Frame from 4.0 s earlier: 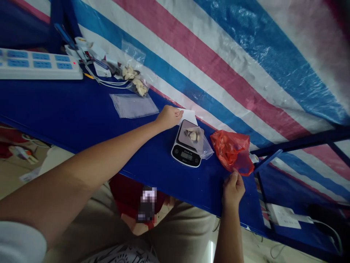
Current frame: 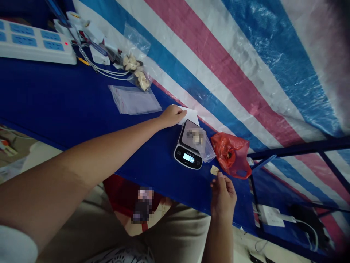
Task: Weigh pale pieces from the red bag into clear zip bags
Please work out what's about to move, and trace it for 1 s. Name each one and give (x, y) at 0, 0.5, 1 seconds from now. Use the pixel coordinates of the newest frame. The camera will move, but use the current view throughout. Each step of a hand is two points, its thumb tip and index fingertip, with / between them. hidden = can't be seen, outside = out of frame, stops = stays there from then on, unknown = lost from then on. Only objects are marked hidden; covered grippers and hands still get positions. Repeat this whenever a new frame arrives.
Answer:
pale flat piece: (214, 170) (200, 147) (200, 147)
left hand: (186, 111)/(177, 120) (187, 111)/(179, 118) (186, 112)/(184, 111)
right hand: (219, 174)/(220, 178) (223, 168)/(221, 176) (236, 164)/(237, 169)

